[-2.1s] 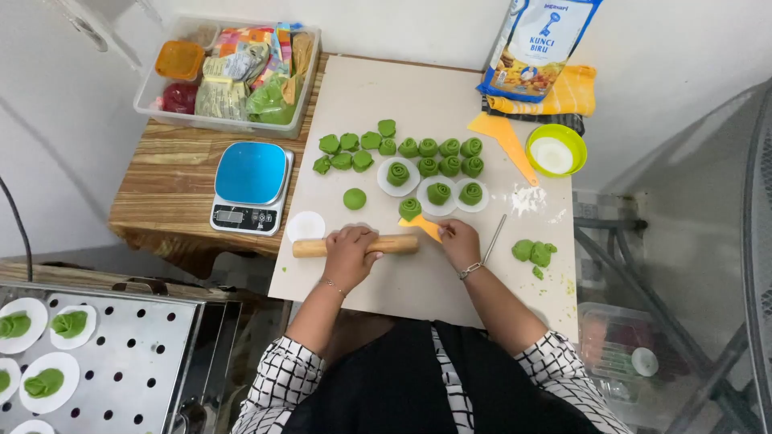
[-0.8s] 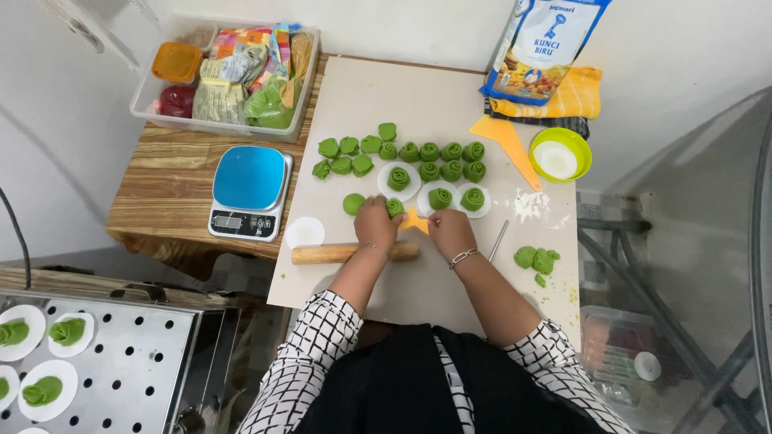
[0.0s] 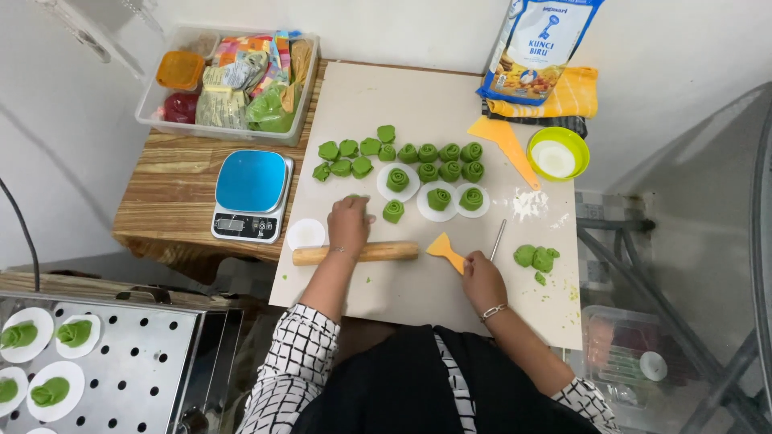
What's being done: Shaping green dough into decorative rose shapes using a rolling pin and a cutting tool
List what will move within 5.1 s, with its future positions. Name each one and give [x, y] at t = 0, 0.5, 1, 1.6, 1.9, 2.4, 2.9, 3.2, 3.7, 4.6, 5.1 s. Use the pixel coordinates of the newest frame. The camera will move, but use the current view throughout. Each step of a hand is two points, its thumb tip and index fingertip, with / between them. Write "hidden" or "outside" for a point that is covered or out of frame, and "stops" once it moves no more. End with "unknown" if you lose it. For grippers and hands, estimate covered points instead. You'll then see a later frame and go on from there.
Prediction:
wooden rolling pin: [356, 253] [356, 253] [356, 253] [356, 253] [356, 253] [377, 273] [402, 282] [400, 286] [371, 278] [345, 267] [345, 268]
small orange plastic scraper: [452, 256] [490, 248] [492, 260] stops
smooth green dough ball: [352, 205] [352, 205] [352, 205] [354, 205] [355, 206] [390, 236] [431, 263] [441, 264] [443, 263] [421, 267] [424, 267]
thin metal stick: [497, 244] [509, 256] stops
left hand: [371, 218]/[367, 202] [394, 225]/[397, 201] [402, 227]/[397, 201] [364, 218]/[349, 194] [364, 216]/[351, 196] [392, 246]/[393, 219] [443, 272]/[441, 245] [442, 286]/[437, 259] [368, 292]/[370, 270] [349, 279]/[344, 261] [349, 279]/[343, 261]
right hand: [468, 262]/[467, 263] [504, 261]/[507, 266] [466, 257]/[466, 250] [380, 222]/[376, 210] [374, 238]/[373, 224] [396, 283]/[391, 264] [430, 276]/[437, 247] [440, 268]/[443, 248] [439, 268]/[440, 249] [414, 278]/[417, 254] [459, 257]/[449, 245]

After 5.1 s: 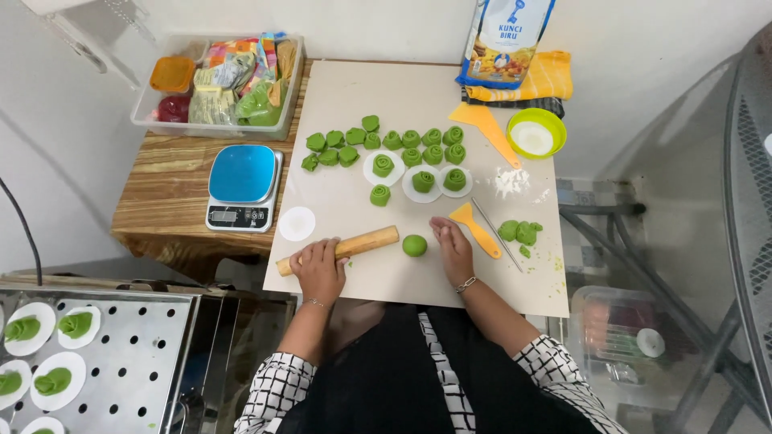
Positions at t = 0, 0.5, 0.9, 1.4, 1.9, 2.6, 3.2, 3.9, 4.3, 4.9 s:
wooden rolling pin: [339, 250] [401, 243] [447, 218] [425, 235] [426, 254] [421, 236] [420, 243] [418, 228] [415, 228] [409, 219]
left hand: [343, 259]/[336, 242] [400, 251]/[396, 234] [375, 295]/[375, 267] [348, 271]/[351, 255] [401, 251]/[393, 234] [397, 215]/[386, 195] [394, 233]/[387, 221] [396, 221]/[390, 223] [394, 223]/[389, 221] [360, 195]/[359, 187]
right hand: [447, 229]/[436, 219] [433, 258]/[442, 238] [460, 255]/[479, 246] [448, 262]/[463, 249] [448, 263]/[459, 249] [442, 215]/[443, 196] [439, 228]/[440, 216] [442, 206]/[443, 202] [440, 203]/[443, 204] [391, 201]/[394, 185]

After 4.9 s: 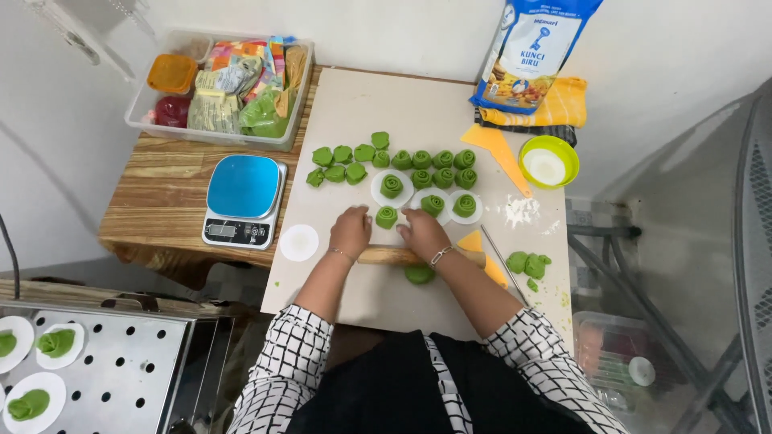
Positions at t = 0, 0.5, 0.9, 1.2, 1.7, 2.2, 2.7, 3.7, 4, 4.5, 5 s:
wooden rolling pin: [421, 258] [421, 258] [421, 258] [421, 258] [421, 258] [424, 218] [430, 239] [431, 275] [431, 262] [431, 285] [431, 266]
green dough rose: [386, 217] [382, 217] [379, 216] [366, 199] stops
left hand: [369, 218]/[367, 209] [377, 223]/[381, 212] [371, 225]/[378, 210] [353, 211]/[355, 192] [353, 212]/[355, 194] [384, 231]/[380, 218] [402, 245]/[396, 228] [410, 259]/[402, 243] [410, 232]/[400, 205] [412, 273]/[400, 244] [412, 236]/[395, 210]
right hand: [401, 228]/[404, 211] [385, 229]/[392, 212] [382, 224]/[385, 211] [368, 209]/[371, 192] [366, 208]/[370, 188] [446, 227]/[449, 221] [452, 249]/[455, 235] [449, 265]/[451, 241] [446, 240]/[457, 213] [445, 283]/[453, 258] [447, 241]/[456, 216]

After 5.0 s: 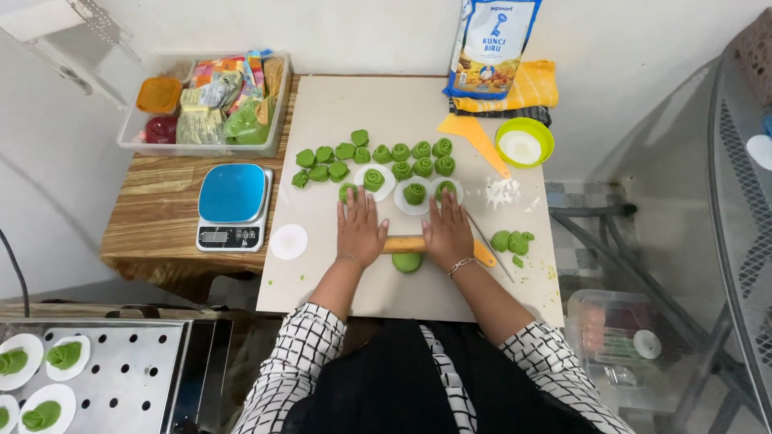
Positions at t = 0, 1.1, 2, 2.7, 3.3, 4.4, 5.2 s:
wooden rolling pin: [405, 245] [402, 267] [401, 262] [403, 259] [404, 256] stops
left hand: [388, 220]/[371, 197] [382, 264]/[368, 236] [385, 262]/[370, 232] [386, 255]/[374, 228] [385, 248]/[374, 223] stops
right hand: [424, 223]/[432, 199] [425, 272]/[430, 243] [425, 263]/[431, 238] [429, 265]/[435, 238] [429, 253]/[437, 232] [429, 250]/[438, 225] [430, 253]/[438, 226]

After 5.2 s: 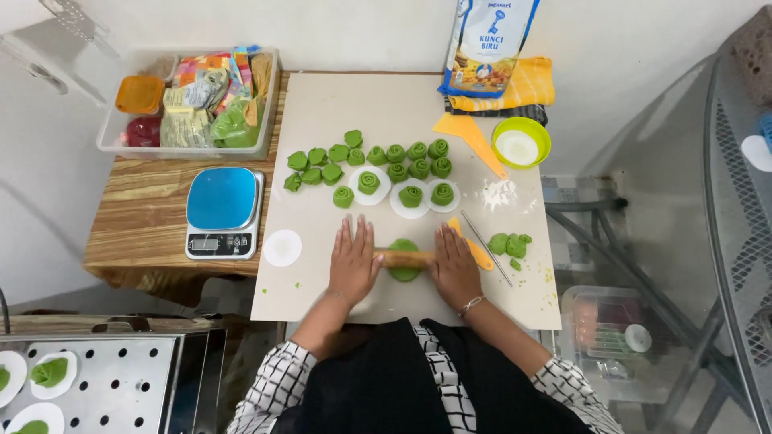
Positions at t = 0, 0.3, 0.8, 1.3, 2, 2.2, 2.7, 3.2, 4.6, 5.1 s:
wooden rolling pin: [403, 259] [402, 249] [402, 252] [401, 265] [401, 253] [399, 265] [399, 245] [399, 246] [403, 258] [400, 277]
left hand: [384, 256]/[371, 227] [383, 230]/[366, 207] [384, 242]/[369, 214] [383, 271]/[369, 240] [382, 249]/[367, 225] [380, 278]/[365, 245] [379, 233]/[361, 208] [379, 242]/[363, 215] [384, 247]/[373, 219] [384, 290]/[373, 254]
right hand: [428, 260]/[436, 232] [427, 234]/[438, 209] [429, 247]/[436, 222] [430, 276]/[434, 248] [427, 251]/[434, 226] [427, 274]/[433, 247] [424, 230]/[432, 204] [424, 238]/[432, 211] [430, 262]/[433, 235] [432, 303]/[431, 271]

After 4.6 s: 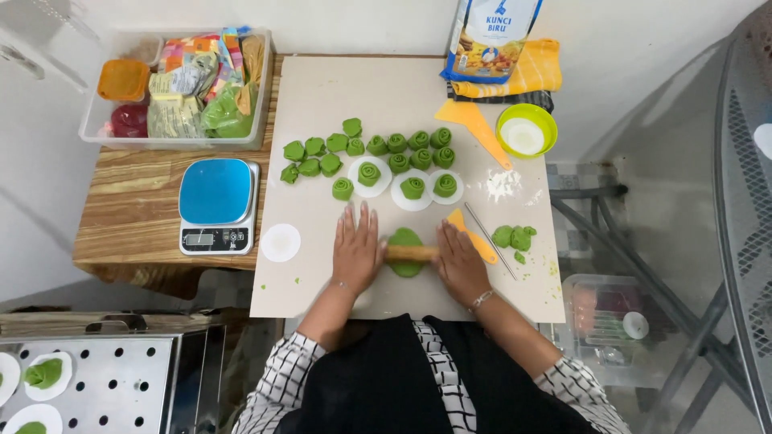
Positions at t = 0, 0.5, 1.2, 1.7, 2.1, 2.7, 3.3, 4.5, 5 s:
wooden rolling pin: [405, 253] [402, 273] [403, 271] [404, 248] [402, 270] [403, 263] [403, 252] [402, 248] [401, 263]
left hand: [386, 242]/[375, 213] [386, 286]/[376, 249] [387, 282]/[374, 246] [387, 236]/[374, 212] [384, 285]/[375, 250] [385, 274]/[376, 243] [386, 249]/[373, 225] [384, 246]/[372, 223] [382, 280]/[373, 247]
right hand: [433, 257]/[437, 229] [436, 300]/[434, 266] [433, 296]/[434, 262] [431, 240]/[439, 214] [431, 295]/[436, 261] [430, 280]/[436, 249] [432, 252]/[436, 225] [430, 242]/[437, 217] [431, 284]/[434, 253]

